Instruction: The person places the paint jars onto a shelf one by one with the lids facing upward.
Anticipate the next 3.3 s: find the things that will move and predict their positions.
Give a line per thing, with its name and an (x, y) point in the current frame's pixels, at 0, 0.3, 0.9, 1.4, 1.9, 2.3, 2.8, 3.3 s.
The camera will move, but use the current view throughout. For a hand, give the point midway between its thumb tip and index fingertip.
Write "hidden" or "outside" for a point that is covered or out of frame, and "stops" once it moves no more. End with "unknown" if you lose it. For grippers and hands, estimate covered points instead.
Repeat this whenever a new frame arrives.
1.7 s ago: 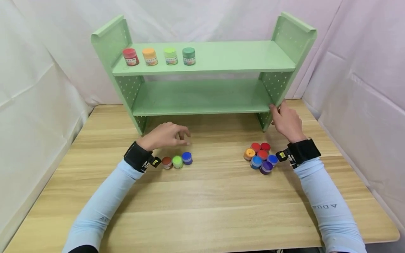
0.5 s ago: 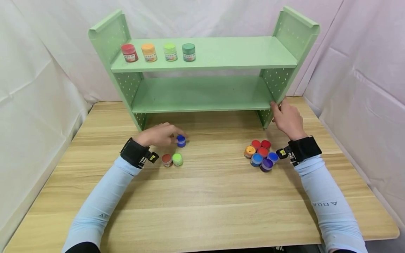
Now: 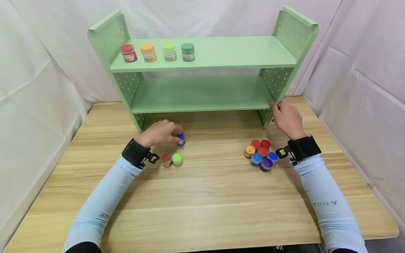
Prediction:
blue paint jar: (181, 140) (180, 136) (180, 135) (179, 134) (180, 133) (182, 132) (191, 120) (201, 85)
left hand: (182, 140) (180, 137) (182, 136) (181, 135) (181, 134) (183, 134) (192, 122) (202, 86)

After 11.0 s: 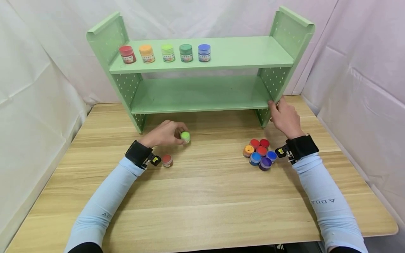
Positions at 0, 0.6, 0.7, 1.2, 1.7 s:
light green paint jar: (185, 138) (189, 127) (190, 123) (201, 102) (219, 68)
left hand: (186, 139) (189, 128) (190, 124) (202, 102) (218, 68)

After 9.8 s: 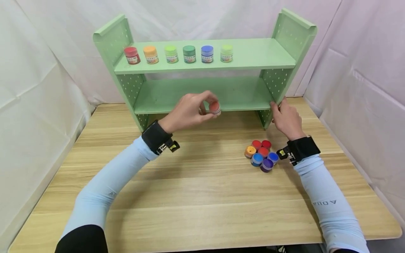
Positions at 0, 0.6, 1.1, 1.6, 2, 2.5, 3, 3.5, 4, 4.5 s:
brown paint jar: (215, 108) (239, 66) (243, 59) (244, 57) (245, 55) (246, 53) stops
left hand: (217, 109) (242, 67) (248, 58) (248, 58) (249, 55) (248, 51) (246, 49) (244, 52) (205, 91) (149, 89)

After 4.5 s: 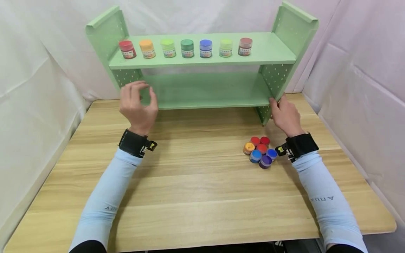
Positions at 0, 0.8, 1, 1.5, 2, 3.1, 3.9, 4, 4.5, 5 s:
dark red paint jar: (265, 141) (265, 141) (265, 141) (265, 141) (262, 134) (259, 132) (267, 117) (268, 113) (263, 94) (262, 88)
left hand: (146, 85) (124, 81) stops
right hand: (275, 95) (273, 103) (272, 121) (265, 142) (262, 135) (260, 133) (267, 116) (268, 113) (262, 93) (261, 90)

